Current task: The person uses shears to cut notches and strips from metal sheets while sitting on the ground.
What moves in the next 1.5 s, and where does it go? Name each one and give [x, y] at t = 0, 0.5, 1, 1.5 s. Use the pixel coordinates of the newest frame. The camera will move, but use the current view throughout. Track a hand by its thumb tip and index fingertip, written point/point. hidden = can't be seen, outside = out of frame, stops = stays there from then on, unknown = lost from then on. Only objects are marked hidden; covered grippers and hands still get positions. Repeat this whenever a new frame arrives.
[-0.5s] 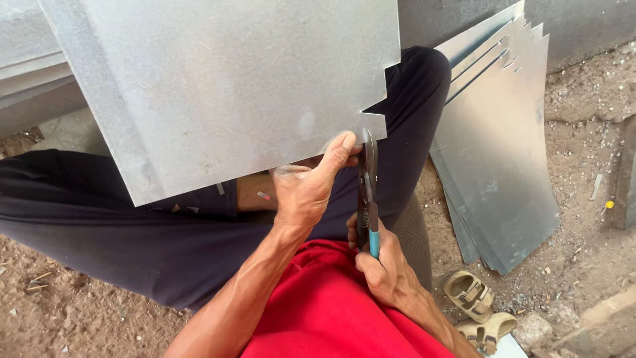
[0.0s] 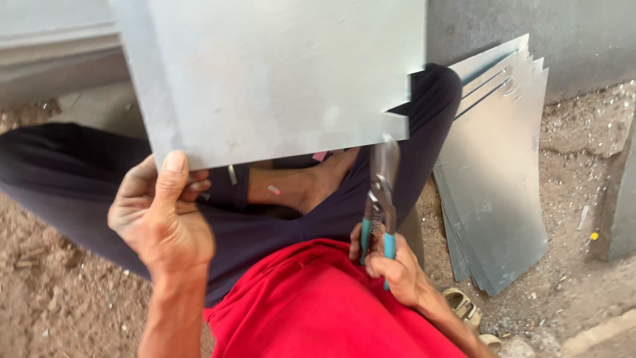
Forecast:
notched metal sheet: [278, 60] [305, 36] [317, 24] [312, 23]
metal shears with teal handles: [381, 204] [286, 211] [355, 201] [385, 246]
left hand: [189, 157]/[187, 153] [217, 182]/[192, 171] [200, 154]/[209, 149] [171, 84]/[218, 78]
right hand: [374, 266]/[359, 244] [329, 273]/[307, 245] [389, 237]/[390, 217] [342, 133]/[335, 133]

